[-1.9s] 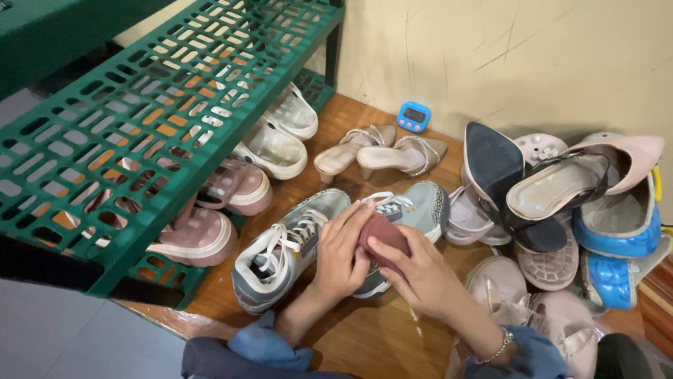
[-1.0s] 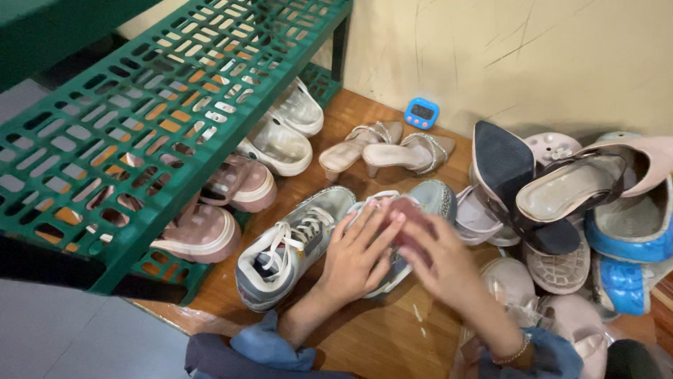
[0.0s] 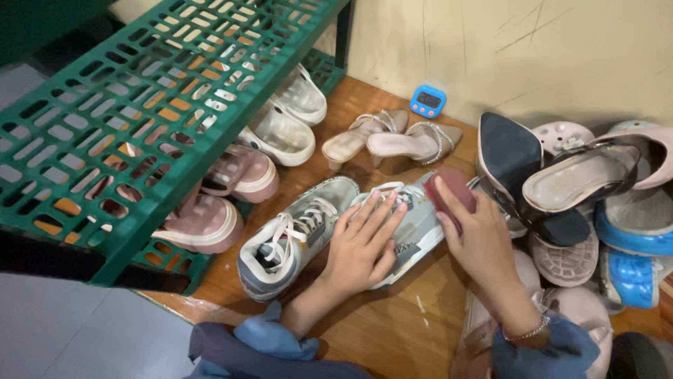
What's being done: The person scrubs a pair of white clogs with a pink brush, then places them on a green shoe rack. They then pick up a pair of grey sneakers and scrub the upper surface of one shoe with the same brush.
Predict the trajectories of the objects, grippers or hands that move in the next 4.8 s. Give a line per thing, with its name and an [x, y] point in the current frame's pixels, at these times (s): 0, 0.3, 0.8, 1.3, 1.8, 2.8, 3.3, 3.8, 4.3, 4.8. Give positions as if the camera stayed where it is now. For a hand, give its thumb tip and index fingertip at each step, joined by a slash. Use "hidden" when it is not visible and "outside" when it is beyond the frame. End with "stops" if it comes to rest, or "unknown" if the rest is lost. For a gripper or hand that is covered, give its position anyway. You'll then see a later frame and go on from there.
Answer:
dark pink scrub brush: [451, 195] [425, 210] [454, 197] [442, 204] [419, 223] [438, 206] [455, 198] [440, 205] [413, 235] [419, 226]
grey sneaker with white laces: [410, 227] [406, 231] [412, 229] [412, 231] [409, 231] [413, 232] [416, 230] [413, 228] [424, 216] [412, 228]
right hand: [431, 225]/[428, 190] [420, 235]/[414, 202] [435, 228]/[433, 193] [427, 236]/[423, 199] [416, 246]/[411, 211] [429, 231]/[426, 193] [437, 226]/[436, 189] [428, 235]/[424, 197] [413, 251]/[407, 216] [414, 247]/[408, 213]

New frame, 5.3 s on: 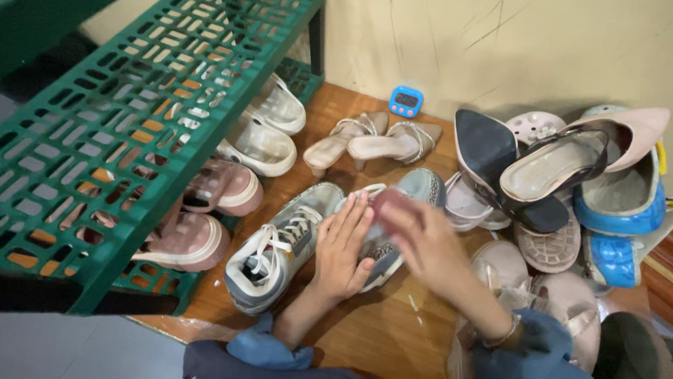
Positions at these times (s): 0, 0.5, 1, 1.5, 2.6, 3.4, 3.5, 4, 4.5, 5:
dark pink scrub brush: [397, 214] [416, 203] [412, 216] [394, 226] [376, 248] [398, 220] [406, 209] [427, 192] [412, 202] [394, 227]
grey sneaker with white laces: [385, 227] [386, 227] [384, 227] [386, 223] [394, 215] [386, 222] stops
left hand: [373, 257]/[368, 207] [359, 269]/[357, 213] [355, 265]/[352, 212] [349, 264]/[349, 207] [351, 262]/[352, 205] [367, 241]/[375, 206] stops
right hand: [394, 242]/[390, 207] [401, 232]/[400, 194] [397, 245]/[406, 202] [387, 252]/[387, 214] [378, 270]/[374, 234] [398, 233]/[392, 200] [400, 226]/[397, 194] [411, 217]/[410, 182] [403, 230]/[401, 193] [393, 243]/[387, 207]

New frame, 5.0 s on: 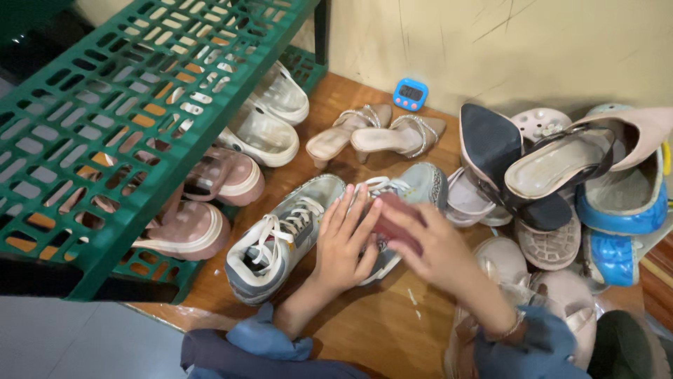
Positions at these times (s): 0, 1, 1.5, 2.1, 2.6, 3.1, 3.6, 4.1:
dark pink scrub brush: [399, 222] [415, 200] [422, 195] [401, 210] [427, 192] [431, 189] [393, 222] [402, 210]
left hand: [371, 237]/[378, 200] [339, 211]/[322, 182] [339, 215]/[343, 202] [341, 212]/[345, 203] [343, 211]/[348, 203] [337, 218]/[352, 196] [351, 216]/[360, 188] [353, 224]/[364, 190]
right hand: [397, 238]/[392, 202] [405, 227]/[404, 190] [407, 222]/[406, 186] [405, 226]/[404, 188] [412, 219]/[412, 181] [411, 219]/[415, 183] [391, 240]/[385, 202] [402, 225]/[398, 189]

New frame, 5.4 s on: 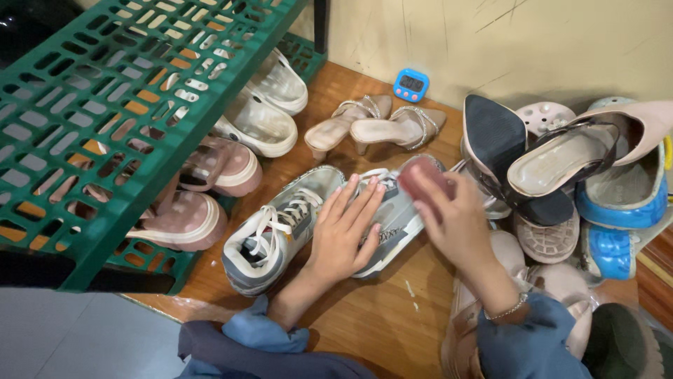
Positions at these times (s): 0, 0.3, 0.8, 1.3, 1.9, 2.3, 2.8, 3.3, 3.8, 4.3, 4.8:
dark pink scrub brush: [426, 185] [424, 185] [421, 186] [398, 210] [418, 189] [417, 190] [442, 178] [410, 196] [377, 231] [366, 243] [411, 193]
left hand: [374, 226]/[379, 188] [375, 227]/[378, 187] [373, 224]/[377, 185] [373, 227]/[374, 186] [374, 229]/[376, 186] [374, 227]/[376, 186] [371, 226]/[372, 185] [371, 226]/[369, 185] [357, 243]/[351, 182] [328, 242]/[328, 178] [343, 231]/[343, 178]
right hand: [411, 213]/[408, 179] [411, 212]/[408, 179] [407, 216]/[402, 183] [396, 230]/[390, 193] [409, 214]/[406, 178] [410, 213]/[407, 176] [423, 205]/[424, 165] [401, 225]/[395, 185] [383, 254]/[370, 218] [373, 270]/[352, 245] [400, 221]/[399, 181]

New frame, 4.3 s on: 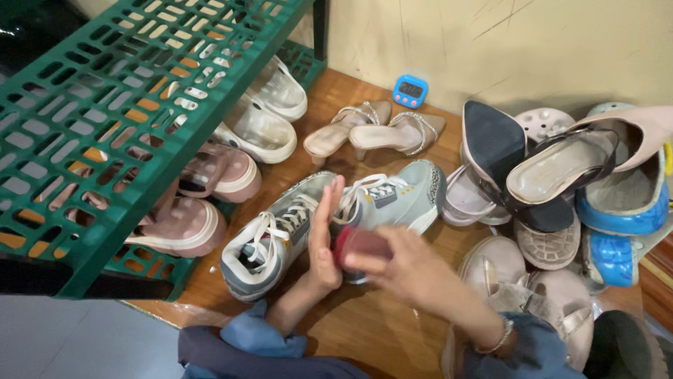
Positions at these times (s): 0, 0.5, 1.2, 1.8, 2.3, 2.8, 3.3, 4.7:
dark pink scrub brush: [363, 248] [407, 198] [389, 212] [392, 208] [417, 190] [432, 185] [428, 191] [396, 208]
left hand: [324, 248]/[324, 184] [339, 237]/[339, 184] [356, 229]/[350, 185] [358, 228]/[354, 186] [359, 227]/[355, 187] stops
right hand: [371, 276]/[349, 251] [397, 226]/[396, 187] [389, 241]/[387, 199] [390, 235]/[388, 194] [404, 217]/[406, 176] [410, 212]/[414, 172] [411, 217]/[413, 176] [391, 238]/[391, 197]

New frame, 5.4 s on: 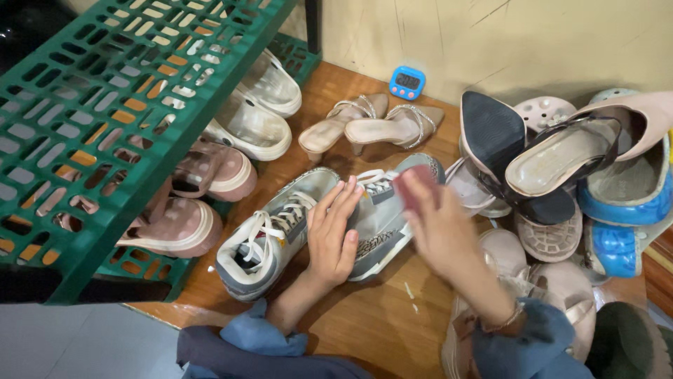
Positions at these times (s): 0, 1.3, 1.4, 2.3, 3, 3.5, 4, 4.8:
dark pink scrub brush: [417, 189] [409, 191] [422, 181] [417, 183] [409, 186] [423, 179] [432, 178] [396, 198]
right hand: [404, 213]/[410, 172] [400, 217]/[393, 180] [407, 213]/[400, 176] [408, 212]/[397, 174] [401, 212]/[401, 171] [408, 206]/[413, 161] [415, 201]/[424, 158] [392, 227]/[392, 183]

